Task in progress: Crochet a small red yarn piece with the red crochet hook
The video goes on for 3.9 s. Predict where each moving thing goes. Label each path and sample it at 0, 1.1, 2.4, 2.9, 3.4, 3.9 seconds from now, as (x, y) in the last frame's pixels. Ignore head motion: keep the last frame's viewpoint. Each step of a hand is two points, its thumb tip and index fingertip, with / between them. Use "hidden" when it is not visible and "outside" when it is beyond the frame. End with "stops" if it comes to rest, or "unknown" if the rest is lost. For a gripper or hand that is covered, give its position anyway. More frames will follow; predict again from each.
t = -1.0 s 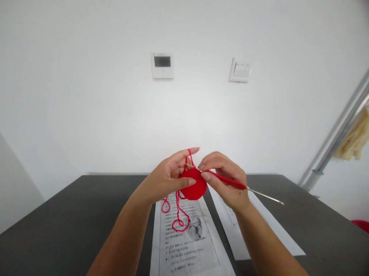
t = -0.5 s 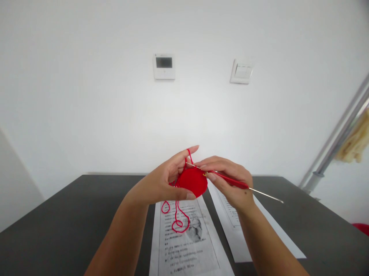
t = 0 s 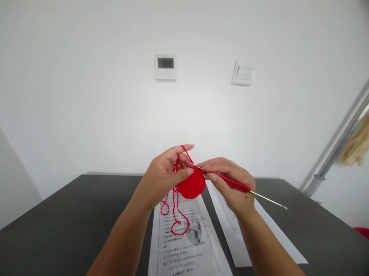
red-handled crochet hook: (235, 184) (236, 177) (229, 194) (228, 186) (217, 187) (237, 182)
round red crochet piece with yellow stitch marker: (191, 182) (186, 185) (189, 179) (192, 178) (188, 170) (187, 177)
left hand: (197, 170)/(194, 149) (193, 176)/(193, 155) (191, 168)/(195, 151) (203, 170)/(193, 148) (194, 163)/(188, 142) (191, 168)/(193, 153)
right hand: (206, 174)/(201, 172) (212, 176)/(212, 174) (200, 178)/(198, 181) (204, 177)/(199, 173) (199, 170)/(194, 170) (207, 173)/(203, 177)

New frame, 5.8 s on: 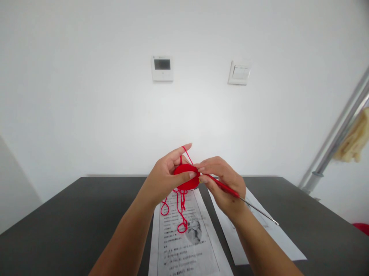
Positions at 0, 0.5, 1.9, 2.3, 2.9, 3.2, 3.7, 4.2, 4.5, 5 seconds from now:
red-handled crochet hook: (226, 188) (223, 184) (235, 183) (237, 186) (241, 185) (238, 183) (243, 180) (250, 182) (252, 189) (238, 192)
round red crochet piece with yellow stitch marker: (186, 177) (190, 176) (163, 185) (176, 183) (183, 176) (191, 186) (188, 185) (188, 188) (188, 186) (189, 183)
left hand: (202, 174)/(191, 144) (198, 167)/(188, 141) (176, 176)/(192, 158) (189, 177)/(194, 156) (191, 166)/(191, 150) (194, 169)/(191, 151) (193, 172)/(192, 153) (195, 177)/(195, 159) (193, 174)/(194, 157) (191, 172)/(201, 166)
right hand: (199, 175)/(197, 176) (200, 167)/(197, 169) (212, 179)/(208, 177) (209, 182)/(207, 177) (206, 177)/(210, 175) (206, 177)/(209, 174) (214, 176)/(214, 174) (222, 181)/(220, 181) (215, 182)/(216, 186) (203, 183)/(203, 187)

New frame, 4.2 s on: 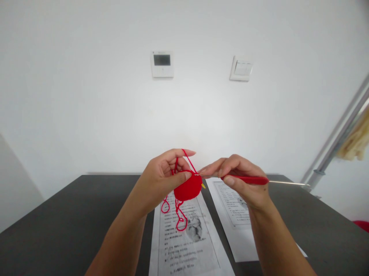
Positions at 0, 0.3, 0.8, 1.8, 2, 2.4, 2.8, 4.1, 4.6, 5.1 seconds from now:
red-handled crochet hook: (251, 179) (254, 186) (239, 190) (215, 193) (222, 184) (243, 181) (229, 184) (223, 188) (234, 190) (242, 192)
round red crochet piece with yellow stitch marker: (188, 186) (187, 183) (189, 180) (187, 172) (182, 167) (183, 176) (184, 184) (180, 185) (162, 184) (164, 185)
left hand: (195, 174)/(195, 156) (193, 172)/(194, 155) (191, 170)/(201, 164) (193, 160)/(185, 137) (186, 160)/(185, 139) (189, 167)/(192, 152) (193, 175)/(196, 156) (193, 170)/(197, 147) (177, 172)/(195, 149) (178, 177)/(198, 157)
right hand: (222, 178)/(221, 178) (216, 180)/(217, 183) (203, 180)/(203, 185) (197, 173)/(192, 169) (200, 171)/(192, 169) (209, 174)/(206, 177) (201, 180)/(194, 176) (199, 181)/(189, 176) (208, 187)/(200, 181) (212, 192)/(202, 190)

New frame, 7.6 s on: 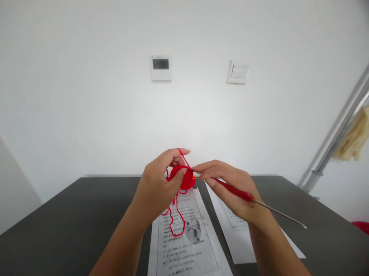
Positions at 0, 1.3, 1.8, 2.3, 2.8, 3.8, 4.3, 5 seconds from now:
red-handled crochet hook: (239, 192) (225, 191) (219, 186) (236, 186) (231, 171) (214, 194) (223, 191) (239, 191)
round red crochet piece with yellow stitch marker: (182, 176) (187, 177) (182, 167) (184, 176) (183, 180) (184, 179) (176, 180) (163, 183)
left hand: (183, 168)/(189, 155) (194, 166)/(184, 143) (186, 159)/(182, 142) (189, 166)/(188, 155) (190, 172)/(191, 159) (193, 169)/(194, 153) (188, 172)/(194, 154) (177, 174)/(191, 161)
right hand: (206, 180)/(196, 184) (201, 182)/(195, 175) (198, 171)/(192, 168) (206, 177)/(200, 178) (205, 171)/(202, 172) (192, 176)/(189, 173) (194, 179)/(186, 177) (209, 187)/(204, 183)

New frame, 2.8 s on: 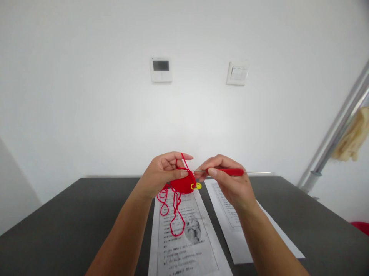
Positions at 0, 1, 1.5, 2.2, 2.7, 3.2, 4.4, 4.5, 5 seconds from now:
red-handled crochet hook: (231, 172) (214, 194) (223, 191) (239, 191) (229, 201) (234, 184) (250, 188) (250, 190) (239, 194)
round red crochet piece with yellow stitch marker: (183, 181) (185, 179) (177, 181) (164, 183) (176, 185) (187, 181) stops
left hand: (191, 173)/(191, 160) (193, 169)/(195, 154) (189, 172)/(194, 155) (177, 175)/(191, 162) (192, 178)/(196, 162) (193, 170)/(193, 157) (191, 171)/(191, 155) (192, 172)/(191, 155) (188, 172)/(198, 162)
right hand: (205, 171)/(202, 173) (193, 177)/(189, 173) (195, 179)/(187, 177) (209, 187)/(204, 184) (200, 187)/(195, 182) (205, 175)/(205, 172) (216, 180)/(215, 183) (213, 181)/(213, 184) (206, 180)/(204, 188)

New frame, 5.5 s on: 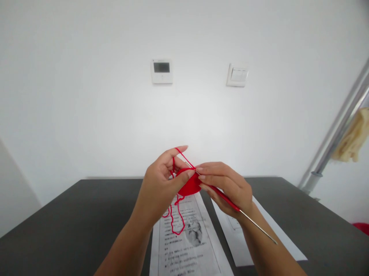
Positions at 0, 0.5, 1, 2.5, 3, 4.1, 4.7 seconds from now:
red-handled crochet hook: (227, 200) (221, 193) (240, 179) (229, 189) (235, 192) (234, 187) (235, 182)
round red crochet piece with yellow stitch marker: (189, 182) (188, 175) (186, 179) (184, 186) (167, 183) (190, 183) (185, 186)
left hand: (196, 168)/(188, 148) (193, 164)/(188, 145) (192, 167)/(190, 156) (196, 179)/(201, 161) (181, 176)/(191, 159) (195, 172)/(194, 158) (191, 175)/(192, 160)
right hand: (201, 185)/(194, 182) (199, 173)/(193, 173) (209, 171)/(207, 174) (198, 179)/(193, 181) (206, 185)/(199, 186) (205, 176)/(199, 175) (210, 178)/(206, 178)

